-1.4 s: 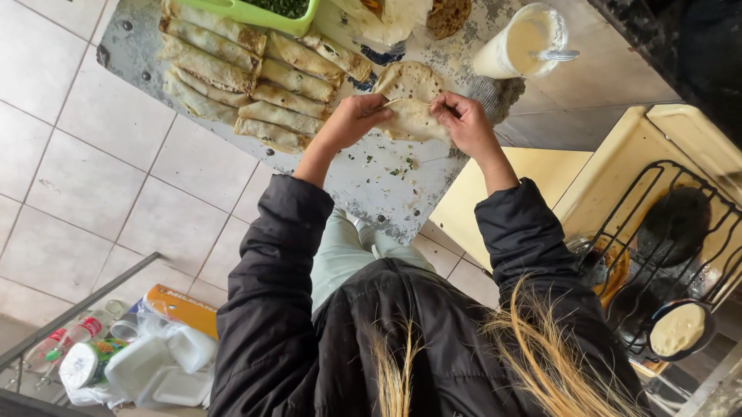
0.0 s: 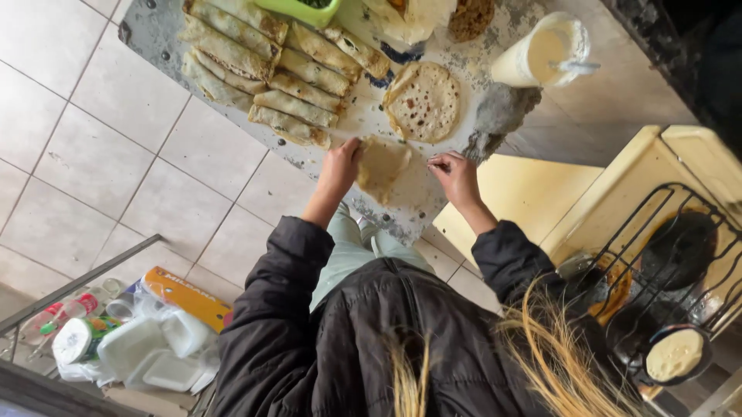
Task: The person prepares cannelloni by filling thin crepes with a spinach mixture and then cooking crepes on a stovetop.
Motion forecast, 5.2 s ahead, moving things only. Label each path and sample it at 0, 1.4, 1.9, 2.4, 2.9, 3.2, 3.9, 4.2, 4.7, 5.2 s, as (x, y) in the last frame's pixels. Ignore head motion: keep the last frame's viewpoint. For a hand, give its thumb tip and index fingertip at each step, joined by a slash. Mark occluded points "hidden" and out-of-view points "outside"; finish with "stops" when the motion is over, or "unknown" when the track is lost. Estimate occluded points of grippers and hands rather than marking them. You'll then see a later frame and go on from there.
handful of spinach filling: hidden outside (374, 126) (368, 146) (371, 147) (371, 147) (371, 147) (357, 146) (363, 146) (372, 145)
small handful of spinach filling: hidden hidden hidden hidden hidden outside (374, 108) (359, 141) (369, 141) (376, 142)
left hand: (363, 150)/(362, 146) (377, 146)/(372, 130) (371, 137)/(375, 128) (362, 134)/(370, 126) (370, 149)/(371, 141) (370, 151)/(375, 139) (366, 139)/(374, 131) (350, 138)/(358, 131) (354, 149)/(360, 138) (363, 137)/(358, 134)
right hand: (431, 173)/(430, 167) (305, 5)/outside (375, 146)/(369, 126) (386, 140)/(378, 139) outside outside (371, 127)/(367, 117) (368, 157)/(354, 152) (381, 148)/(374, 144) (390, 149)/(389, 138)

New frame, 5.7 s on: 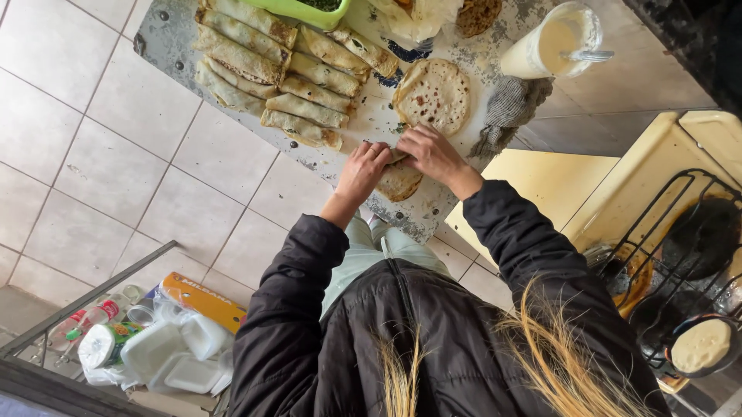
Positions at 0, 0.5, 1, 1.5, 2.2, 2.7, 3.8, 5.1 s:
thin cooked crepe: (398, 176) (400, 176) (394, 178) (393, 179) (390, 175) (328, 133) (293, 123) hidden
gray checked cloth: (512, 109) (512, 109) (512, 109) (512, 109) (512, 109) (512, 109) (512, 109) (527, 222)
slotted metal spatula: hidden hidden hidden hidden hidden hidden (599, 287) (638, 306)
left hand: (390, 173)/(389, 155) (383, 175)/(388, 162) (382, 162)/(382, 152) (380, 173)/(388, 156) (397, 187)/(383, 164) (323, 146)/(317, 119) (252, 87)/(253, 48) (549, 231)/(542, 222)
right hand: (402, 162)/(401, 147) (396, 164)/(403, 149) (402, 153)/(395, 145) (405, 166)/(393, 151) (393, 186)/(394, 159) (341, 129)/(340, 132) (335, 80)/(343, 77) (560, 296)/(569, 294)

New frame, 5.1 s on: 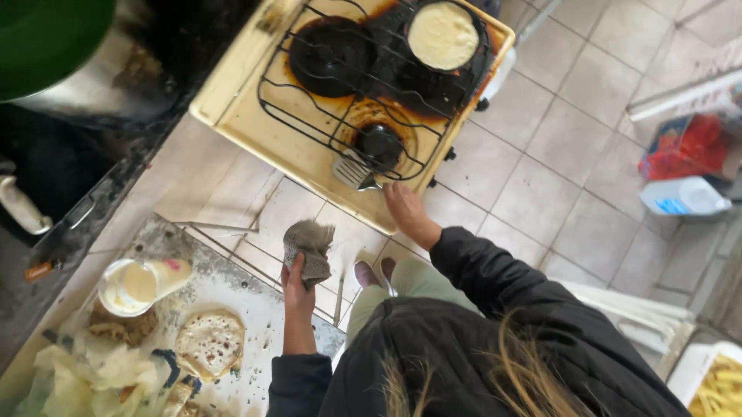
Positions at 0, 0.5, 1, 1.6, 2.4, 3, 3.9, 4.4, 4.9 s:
gray checked cloth: (308, 249) (365, 185) (421, 84) (423, 86) (428, 86) (432, 90) (438, 89) stops
slotted metal spatula: (359, 176) (499, 25) (509, 1) outside outside outside (507, 3) outside outside
left hand: (299, 257)/(300, 247) (376, 178)/(355, 171) (446, 73)/(420, 73) (457, 78)/(437, 74) (460, 78)/(441, 70) (467, 82)/(449, 75) (475, 84)/(457, 72) stops
right hand: (390, 195)/(388, 187) (514, 54)/(508, 46) (495, 6)/outside (537, 1)/(536, 1) (533, 4)/(534, 3) (516, 19)/(510, 18) (499, 48)/(499, 46) (481, 41)/(487, 37) (488, 36)/(494, 35)

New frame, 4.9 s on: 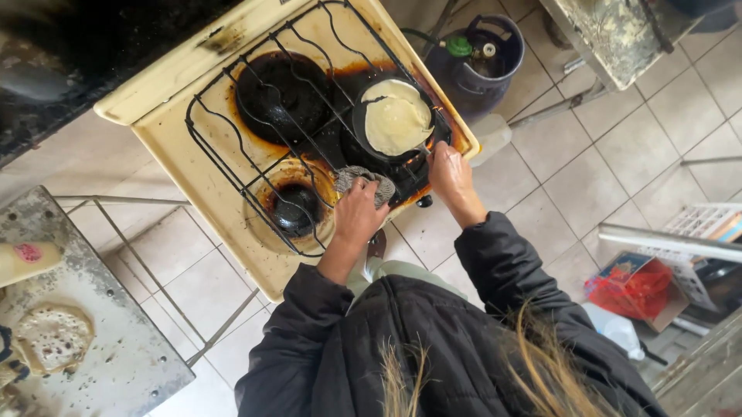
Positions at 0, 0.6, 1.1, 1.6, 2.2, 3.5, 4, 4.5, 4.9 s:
gray checked cloth: (364, 183) (364, 184) (357, 196) (369, 178) (318, 219) (264, 294) (258, 296) (247, 303) (256, 249)
slotted metal spatula: (421, 148) (415, 146) (422, 142) (422, 155) (382, 200) (319, 231) (330, 210) (348, 198) (352, 182)
small black frying pan: (393, 119) (393, 119) (393, 119) (393, 119) (352, 161) (314, 196) (323, 194) stops
pale soft crepe: (395, 118) (394, 115) (392, 115) (390, 127) (348, 174) (284, 198) (306, 193) (308, 204) (308, 204)
left hand: (389, 206)/(377, 186) (386, 201)/(373, 182) (360, 194)/(350, 187) (360, 165)/(353, 162) (306, 219)/(296, 213) (253, 296)/(254, 277) (250, 293)/(252, 273) (243, 304)/(248, 289) (260, 252)/(251, 235)
right hand: (429, 156)/(436, 157) (425, 148)/(433, 148) (432, 153)/(441, 152) (434, 167)/(438, 161) (397, 204)/(398, 197) (329, 247)/(334, 238) (330, 253)/(327, 257) (387, 235)/(385, 227) (390, 205)/(389, 196)

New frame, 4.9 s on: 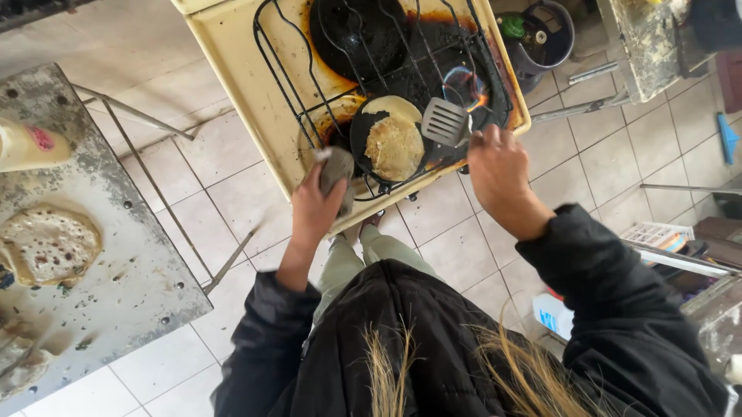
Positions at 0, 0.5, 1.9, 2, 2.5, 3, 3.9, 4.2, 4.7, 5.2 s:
gray checked cloth: (336, 176) (339, 135) (352, 150) (350, 146) (345, 150) (345, 154) (346, 141) (349, 141) (350, 139) (335, 154)
slotted metal spatula: (446, 124) (434, 105) (420, 171) (427, 166) (403, 148) (414, 149) (391, 130) (399, 126) (396, 122) (388, 121)
pale soft crepe: (394, 142) (394, 142) (391, 145) (392, 141) (389, 146) (391, 159) (395, 155) (398, 154) (395, 149) (389, 152)
left hand: (343, 179)/(330, 162) (369, 156)/(355, 134) (366, 161)/(353, 143) (366, 164)/(355, 144) (361, 163)/(350, 146) (362, 157)/(349, 131) (361, 161)/(343, 133) (361, 160)/(344, 133) (361, 155)/(344, 128) (339, 150)/(324, 136)
right hand: (483, 153)/(483, 144) (450, 143)/(457, 130) (459, 176)/(452, 169) (465, 177)/(456, 169) (445, 175)/(436, 163) (457, 170)/(450, 161) (446, 145)/(429, 131) (450, 142)/(435, 128) (451, 134)/(434, 117) (416, 169)/(410, 162)

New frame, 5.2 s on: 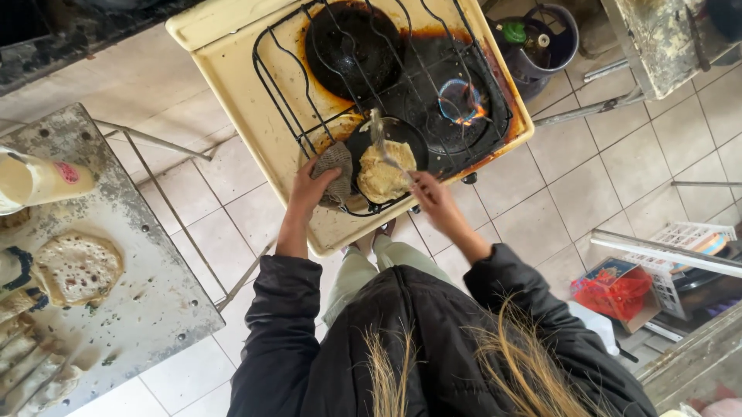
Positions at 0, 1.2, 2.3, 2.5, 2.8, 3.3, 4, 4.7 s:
gray checked cloth: (334, 174) (338, 173) (317, 208) (343, 215) (339, 212) (340, 210) (318, 246) (182, 332)
slotted metal spatula: (381, 141) (382, 148) (407, 123) (415, 121) (424, 156) (391, 162) (393, 158) (77, 238)
pale soft crepe: (386, 170) (383, 170) (374, 164) (374, 164) (374, 164) (359, 157) (351, 162) (60, 238)
left hand: (337, 170)/(324, 157) (338, 166)/(324, 154) (318, 203)/(301, 192) (362, 221)/(345, 208) (365, 218)/(347, 202) (365, 218)/(351, 201) (327, 249)/(311, 240) (187, 331)/(174, 324)
right hand: (411, 187)/(405, 180) (421, 169)/(423, 168) (461, 155)/(449, 135) (453, 138)/(448, 124) (467, 147)/(460, 145) (414, 166)/(403, 157) (414, 164)/(398, 151) (132, 229)/(96, 230)

